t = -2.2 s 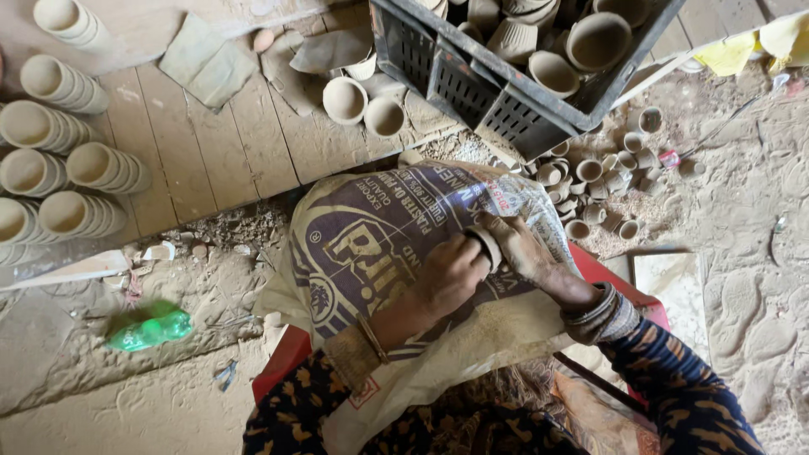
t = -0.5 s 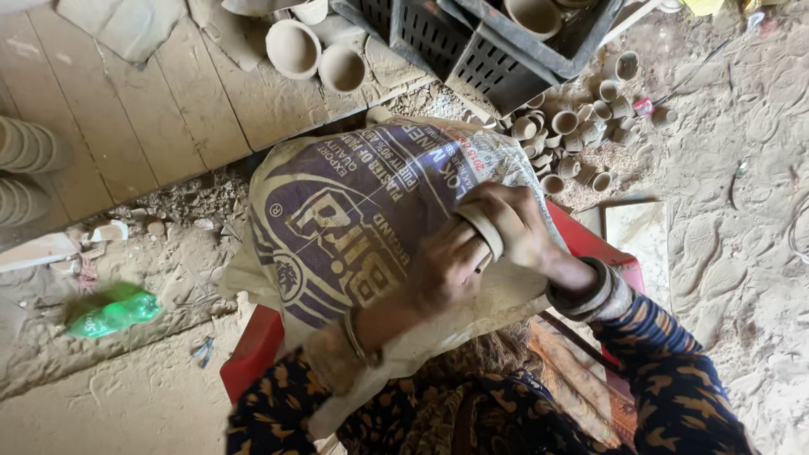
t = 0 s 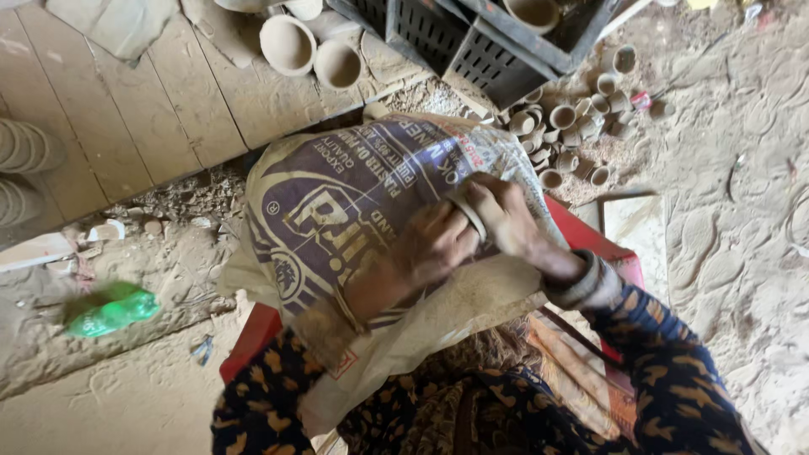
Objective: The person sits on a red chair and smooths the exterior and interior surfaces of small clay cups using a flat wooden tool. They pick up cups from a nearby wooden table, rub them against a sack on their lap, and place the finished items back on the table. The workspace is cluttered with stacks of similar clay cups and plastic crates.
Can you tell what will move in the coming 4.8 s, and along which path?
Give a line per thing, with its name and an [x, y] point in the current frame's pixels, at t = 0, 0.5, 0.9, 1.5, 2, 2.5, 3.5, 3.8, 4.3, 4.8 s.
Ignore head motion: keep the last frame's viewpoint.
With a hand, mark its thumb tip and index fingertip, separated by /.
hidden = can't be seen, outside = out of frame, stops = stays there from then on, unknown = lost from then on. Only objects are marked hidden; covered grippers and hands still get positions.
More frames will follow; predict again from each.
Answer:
small ribbed clay cup: [473, 215] [502, 186] [480, 196] [470, 196] [475, 199] [483, 199] [514, 183] [493, 195] [481, 195] [483, 197]
flat beige smoothing tool: [436, 218] [403, 204] [472, 191] [464, 190] [470, 192] [395, 192] [396, 167] [492, 209] [469, 198] [445, 192]
left hand: [498, 231]/[493, 224] [402, 212]/[405, 199] [490, 226]/[486, 203] [477, 211]/[476, 200] [479, 206]/[482, 198] [394, 196]/[400, 174] [399, 190]/[397, 146] [501, 229]/[503, 201] [498, 216]/[495, 203] [485, 199]/[492, 203]
right hand: [474, 199]/[461, 187] [527, 145]/[471, 181] [490, 159]/[462, 172] [477, 177]/[453, 180] [468, 200]/[463, 175] [491, 170]/[467, 174] [534, 149]/[497, 158] [487, 184]/[481, 165] [484, 179]/[469, 167] [480, 176]/[470, 165]

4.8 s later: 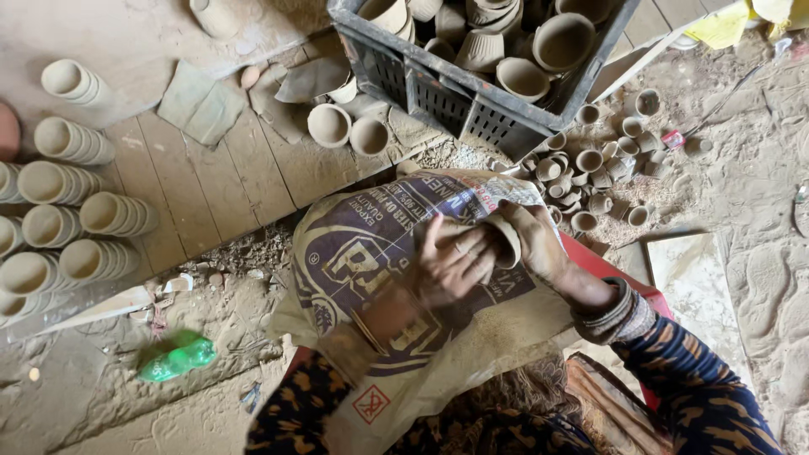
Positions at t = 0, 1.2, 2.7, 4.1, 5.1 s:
small ribbed clay cup: [501, 240] [511, 240] [511, 283] [488, 234] [510, 230]
flat beige smoothing tool: [463, 235] [504, 272] [510, 293] [404, 247] [414, 258]
left hand: [500, 242]/[505, 245] [506, 268]/[512, 258] [537, 274]/[530, 247] [374, 250]/[391, 226] [409, 272]/[399, 251]
right hand: [496, 221]/[487, 212] [517, 210]/[497, 216] [482, 266]/[481, 251] [513, 243]/[480, 213] [534, 203]/[491, 201]

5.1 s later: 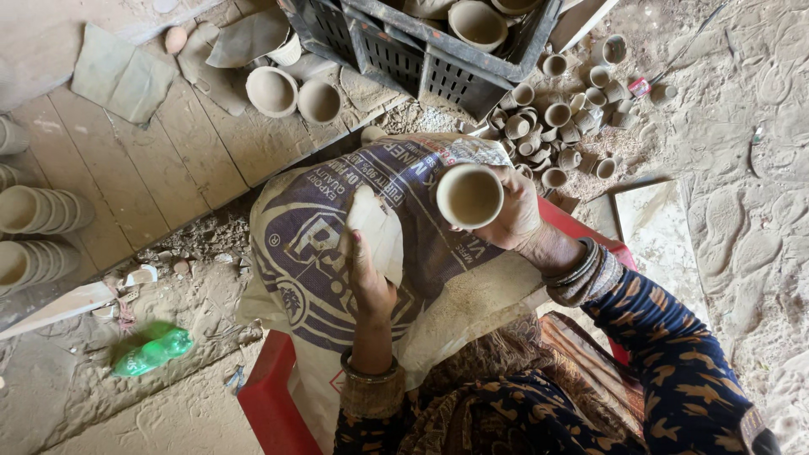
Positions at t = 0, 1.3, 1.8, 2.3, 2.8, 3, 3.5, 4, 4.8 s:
small ribbed clay cup: [470, 196] [444, 191] [447, 199] [465, 216] [432, 206] [444, 202] [425, 222] [429, 231] [426, 224]
flat beige smoothing tool: [377, 234] [398, 217] [380, 211] [444, 213] [394, 204] [377, 200] [405, 178] [414, 198] [410, 204]
left hand: [374, 249]/[359, 228] [387, 226]/[401, 173] [401, 228]/[391, 178] [449, 216]/[419, 168] [388, 175]/[393, 135] [347, 188]/[369, 153] [395, 178]/[407, 157] [408, 200]/[440, 198] [385, 198]/[408, 166]
right hand: [492, 166]/[449, 167] [460, 220]/[451, 203] [459, 226]/[452, 211] [454, 233]/[449, 211] [451, 233]/[444, 226] [458, 229]/[450, 214] [445, 245]/[433, 241] [444, 257]/[434, 246] [442, 253]/[432, 227]

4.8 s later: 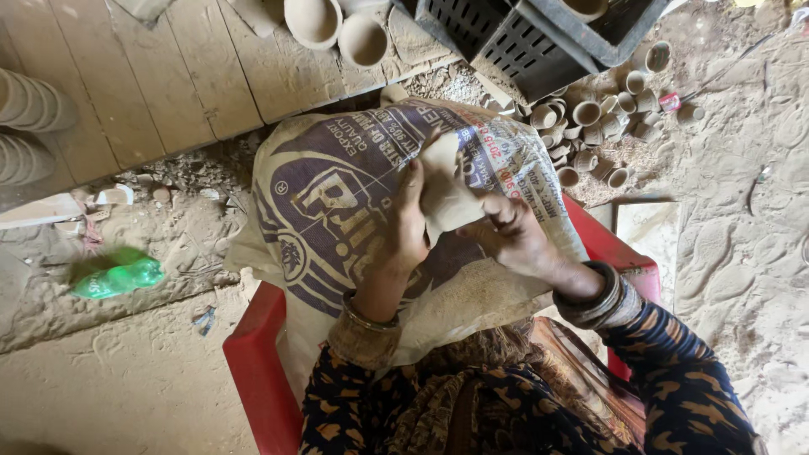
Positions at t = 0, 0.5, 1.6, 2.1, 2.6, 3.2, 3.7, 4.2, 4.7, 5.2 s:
small ribbed clay cup: [455, 202] [482, 183] [464, 195] [464, 195] [470, 196] [479, 161] [377, 83] [64, 47] outside outside
flat beige smoothing tool: [439, 177] [405, 178] [438, 164] [442, 157] [408, 194] [327, 178] [334, 213] [370, 212] [367, 196] [363, 178]
left hand: [416, 166]/[441, 135] [369, 168]/[390, 122] [398, 158]/[428, 119] [452, 180]/[448, 136] [396, 178]/[406, 164] [318, 176]/[337, 181] [338, 208]/[329, 182] [379, 237]/[365, 214] [383, 263]/[371, 250] [345, 230]/[334, 207]
right hand: [465, 235]/[463, 207] [497, 212]/[483, 186] [473, 230]/[469, 210] [472, 225]/[465, 214] [471, 225]/[464, 215] [475, 193]/[472, 187] [400, 94]/[364, 100] [11, 86]/[0, 93] outside [102, 134]/[54, 124]

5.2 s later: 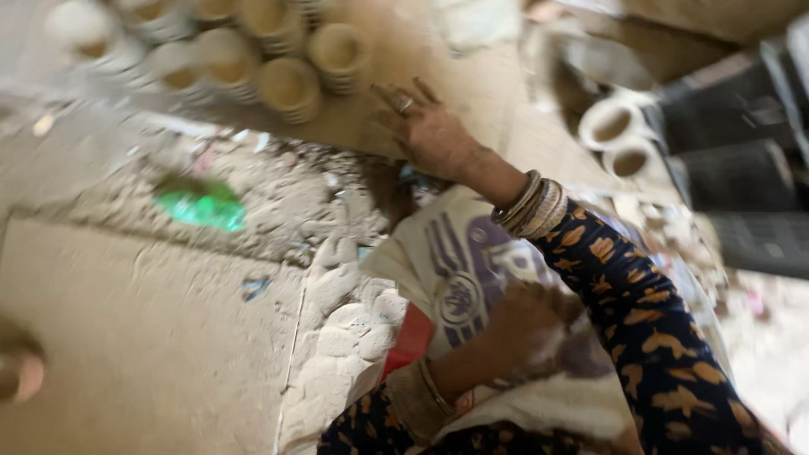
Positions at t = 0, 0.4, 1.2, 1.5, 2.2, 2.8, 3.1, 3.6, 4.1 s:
small ribbed clay cup: [608, 125] [608, 125] [635, 148] [659, 204] [594, 278] [600, 274] [633, 283] [568, 281] [533, 293]
flat beige smoothing tool: [598, 300] [607, 290] [590, 302] [539, 252] [563, 303] [581, 270] [612, 303] [538, 256] [543, 264]
left hand: [562, 334]/[564, 309] [587, 304]/[615, 268] [582, 319]/[598, 288] [537, 262]/[534, 248] [560, 258]/[593, 265] [588, 284]/[588, 239] [610, 310]/[613, 261] [528, 259]/[545, 247] [539, 251]/[565, 249]
right hand: [401, 138]/[381, 113] [585, 166]/[586, 148] [606, 172]/[622, 144] [697, 220]/[696, 214] [622, 293]/[625, 289] [619, 295]/[609, 280] [639, 312]/[621, 289] [535, 312]/[561, 283] [514, 325]/[527, 291]

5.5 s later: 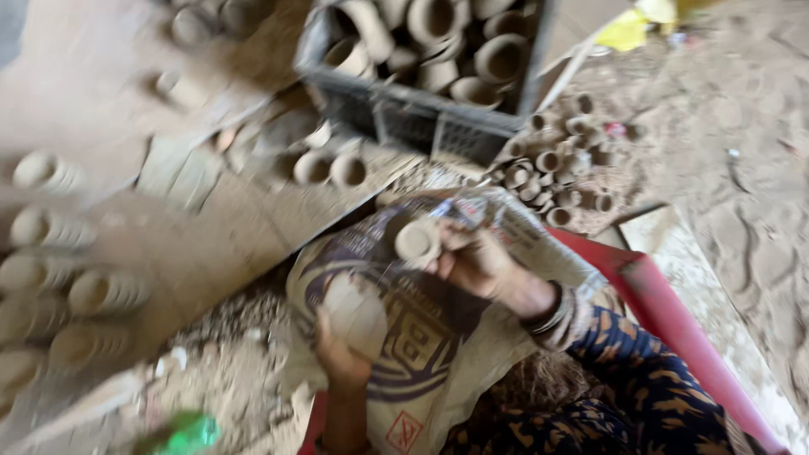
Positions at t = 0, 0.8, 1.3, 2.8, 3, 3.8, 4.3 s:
small ribbed clay cup: [420, 241] [395, 262] [392, 266] [399, 277] [407, 269] [407, 285] [413, 282]
flat beige smoothing tool: [355, 312] [365, 303] [358, 301] [386, 293] [407, 301] [346, 299] [407, 313]
left hand: [315, 309]/[340, 284] [355, 319]/[336, 298] [364, 318]/[344, 271] [400, 295]/[378, 266] [403, 293]/[381, 267] [346, 313]/[343, 284] [413, 308]/[380, 278]
right hand: [440, 233]/[421, 224] [422, 257]/[408, 249] [420, 261]/[405, 254] [412, 298]/[406, 292] [416, 289]/[412, 283] [425, 301]/[417, 289] [422, 309]/[407, 295]

